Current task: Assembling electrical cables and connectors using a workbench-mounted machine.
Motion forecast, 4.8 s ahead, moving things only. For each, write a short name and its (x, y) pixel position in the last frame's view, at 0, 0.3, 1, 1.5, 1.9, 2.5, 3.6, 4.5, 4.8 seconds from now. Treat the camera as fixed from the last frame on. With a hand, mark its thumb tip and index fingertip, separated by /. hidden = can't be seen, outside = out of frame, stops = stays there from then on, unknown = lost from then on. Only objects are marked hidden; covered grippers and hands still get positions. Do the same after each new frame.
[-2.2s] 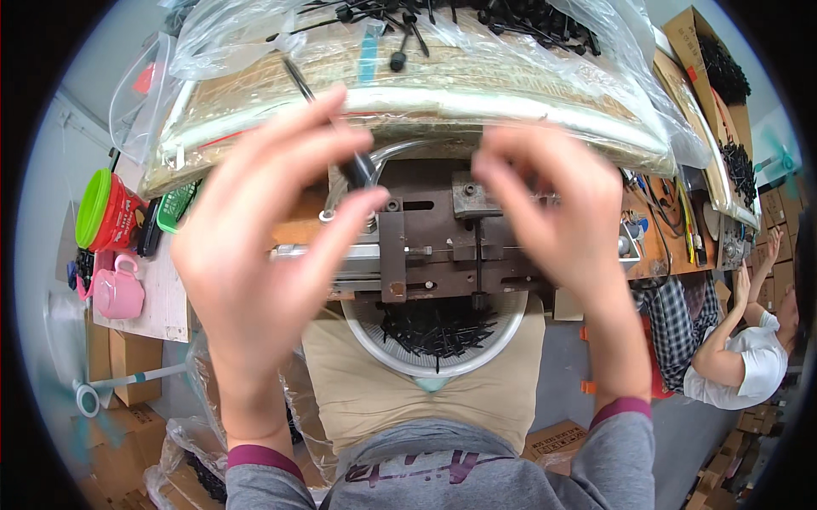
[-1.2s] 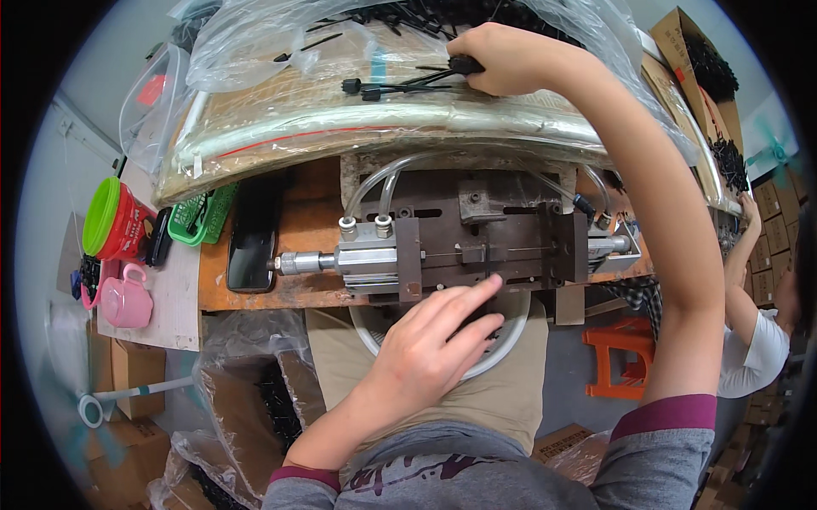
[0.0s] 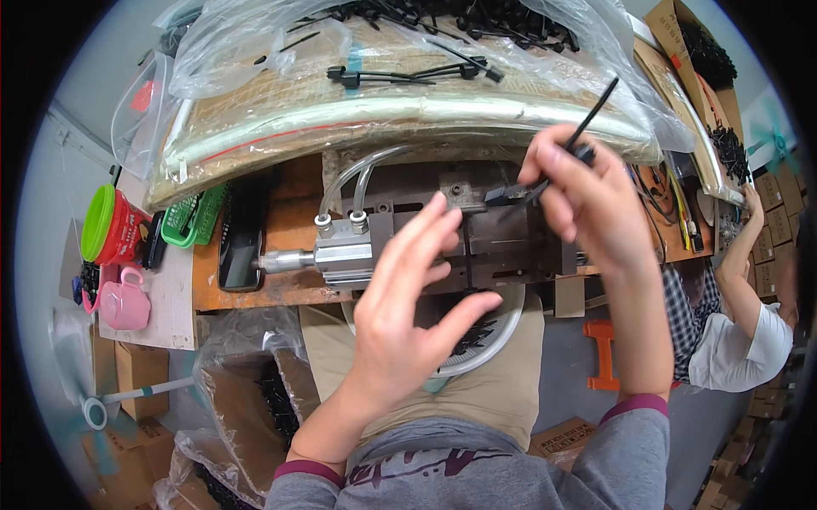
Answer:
bunch of black plastic wands: (562, 159) (531, 242) (543, 305) (515, 342) (527, 344) (595, 289) (468, 257) hidden hidden
black plastic wand: hidden hidden hidden hidden hidden hidden hidden (407, 295) (426, 268)
black plastic wand: hidden hidden hidden hidden hidden hidden hidden (475, 285) (468, 255)
left hand: (481, 294)/(455, 209) (479, 331)/(489, 298) (472, 308)/(468, 285) (504, 376)/(514, 338) (495, 366)/(504, 335) (468, 310)/(468, 291) (378, 86)/(368, 76) (440, 320)/(446, 274) (422, 332)/(409, 248)
right hand: (546, 147)/(533, 152) (520, 230)/(507, 236) (518, 311)/(511, 316) (495, 366)/(497, 365) (515, 358)/(499, 363) (651, 280)/(572, 255) (481, 306)/(481, 290) (486, 322)/(487, 303) (481, 310)/(477, 289)

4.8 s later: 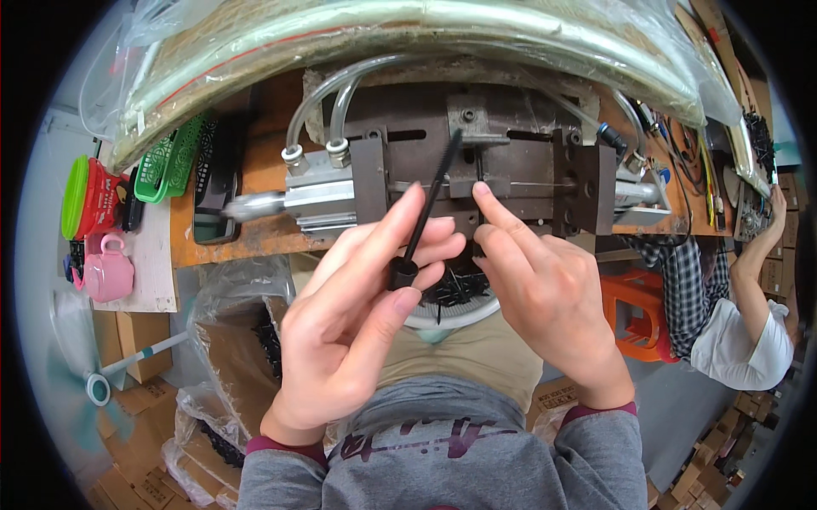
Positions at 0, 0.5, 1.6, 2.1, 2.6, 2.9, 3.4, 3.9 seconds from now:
black plastic wand: (426, 214) (462, 197) hidden hidden hidden hidden hidden hidden
bunch of black plastic wands: hidden outside (602, 226) (588, 271) (586, 273) (592, 281) (536, 257) (478, 186)
left hand: (419, 298)/(404, 186) (474, 273)/(468, 245) (484, 291)/(494, 257) (479, 266)/(482, 237) (485, 291)/(489, 258) (477, 267)/(481, 238) (483, 345)/(518, 299) (471, 264)/(476, 237)
right hand: (492, 265)/(490, 240) outside (602, 200)/(570, 205) (591, 240)/(573, 263) (597, 233)/(558, 257) (619, 240)/(577, 264) (570, 247)/(539, 224) (555, 277)/(545, 265)

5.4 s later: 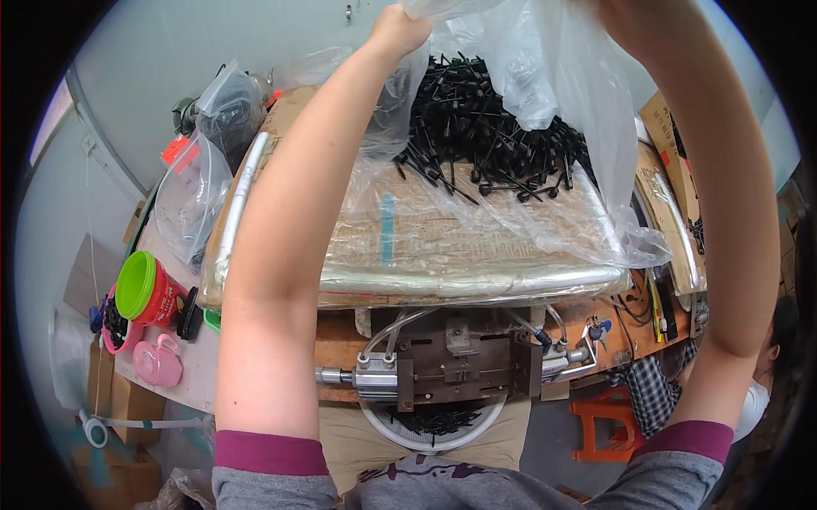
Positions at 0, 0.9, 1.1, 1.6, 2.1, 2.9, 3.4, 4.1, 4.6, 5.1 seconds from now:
clear plastic bag of black parts: (492, 115) (487, 98) (513, 105) (491, 112) (421, 116) (427, 140) (443, 150) stops
white round plastic basket: (431, 418) (431, 418) (431, 418) (431, 418) (431, 418) (431, 418) (456, 423) (431, 401) (431, 423) (431, 423)
black plastic wand: hidden hidden hidden hidden hidden hidden hidden (469, 223) (521, 302) (462, 378)
left hand: (449, 23)/outside outside (511, 7)/outside outside (368, 5)/outside (323, 61)/(288, 38) (427, 457)/(440, 428) (427, 450)/(428, 448) (450, 343)/(452, 332) (462, 227)/(454, 216)

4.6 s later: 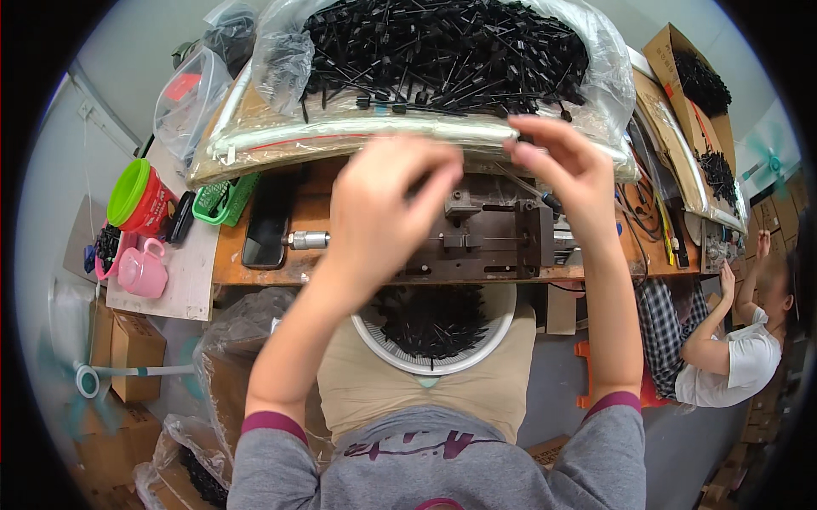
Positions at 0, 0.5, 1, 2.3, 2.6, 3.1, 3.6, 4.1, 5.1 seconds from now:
black plastic wand: (523, 143) (463, 256) (463, 250) hidden hidden hidden hidden hidden hidden
black plastic wand: hidden hidden (428, 85) (463, 250) hidden hidden hidden hidden hidden
black plastic wand: hidden hidden hidden (534, 192) (466, 265) (464, 253) hidden hidden hidden
black plastic wand: hidden hidden hidden hidden hidden (401, 104) (457, 239) (464, 245) hidden
bunch of black plastic wands: hidden hidden hidden hidden hidden hidden hidden (475, 80) (565, 87)
left hand: (447, 183)/(449, 168) (459, 95)/(450, 85) (430, 78)/(427, 67) (461, 295)/(463, 275) (405, 101)/(414, 83) (411, 104)/(423, 90) (468, 279)/(454, 249) (466, 301)/(466, 282) (463, 173)/(452, 112)
right hand: (517, 155)/(512, 123) (469, 304)/(470, 290) (468, 298)/(470, 285) (522, 231)/(535, 201) (473, 302)/(478, 284) (467, 295)/(470, 269) (487, 93)/(479, 88) (492, 97)/(489, 80) (533, 82)/(521, 64)

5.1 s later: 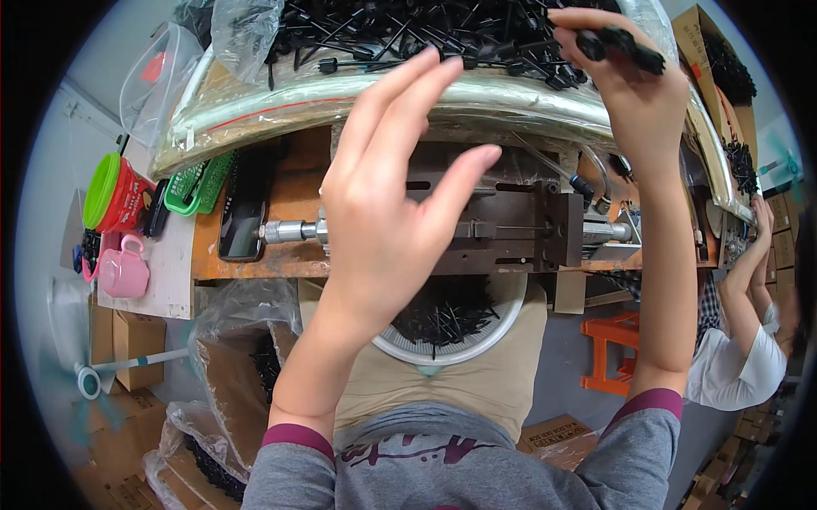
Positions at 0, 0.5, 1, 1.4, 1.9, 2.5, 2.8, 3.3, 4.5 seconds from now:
bunch of black plastic wands: (615, 46) (621, 171) (576, 288) (525, 308) (556, 293) (544, 320) (558, 291) (500, 266) hidden
left hand: (476, 148)/(461, 63) (481, 318)/(493, 285) (466, 293)/(472, 273) (493, 334)/(505, 297) (467, 292)/(469, 273) (465, 317)/(475, 290) (461, 298)/(466, 276) (462, 103)/(477, 71) (465, 302)/(469, 282)
right hand: (572, 34)/(555, 10) (578, 163)/(567, 142) (545, 259)/(557, 235) (510, 304)/(516, 268) (538, 275)/(541, 249) (523, 291)/(529, 252) (517, 332)/(555, 234) (491, 303)/(501, 284) (534, 61)/(541, 48)

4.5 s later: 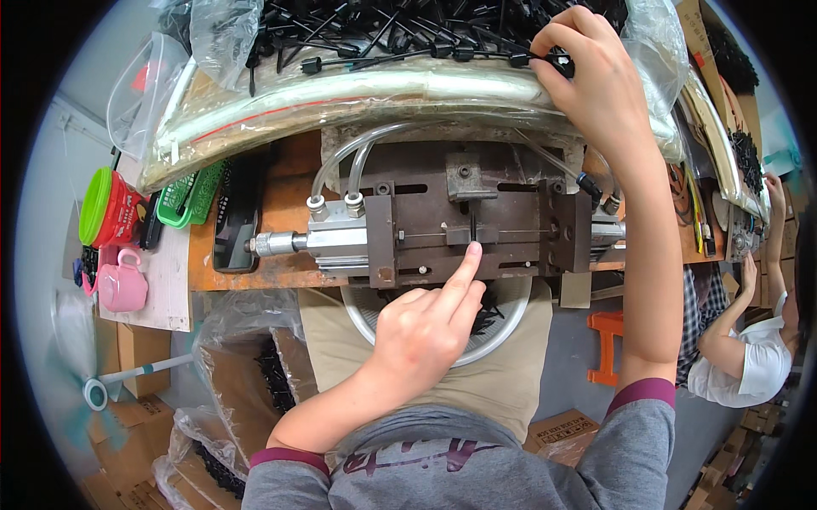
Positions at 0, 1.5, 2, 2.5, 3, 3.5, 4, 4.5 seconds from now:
black plastic wand: (559, 61) (473, 246) hidden hidden hidden hidden hidden hidden
black plastic wand: hidden (428, 106) (467, 235) (473, 227) hidden hidden hidden hidden
bunch of black plastic wands: hidden hidden (552, 63) (597, 72) (581, 212) (586, 275) (576, 291) (613, 277)
left hand: (468, 309)/(472, 289) (422, 152)/(448, 116) (469, 314)/(473, 289) (468, 300)/(472, 279) (469, 321)/(467, 245) (469, 315)/(471, 290) (477, 307)/(479, 277) (476, 339)/(474, 313)
right hand: (534, 51)/(541, 37) (515, 240)/(519, 211) (534, 70)/(545, 46) (584, 70)/(583, 60) (571, 229)/(555, 210) (597, 260)/(560, 262) (600, 278)/(567, 306) (609, 279)/(582, 253)

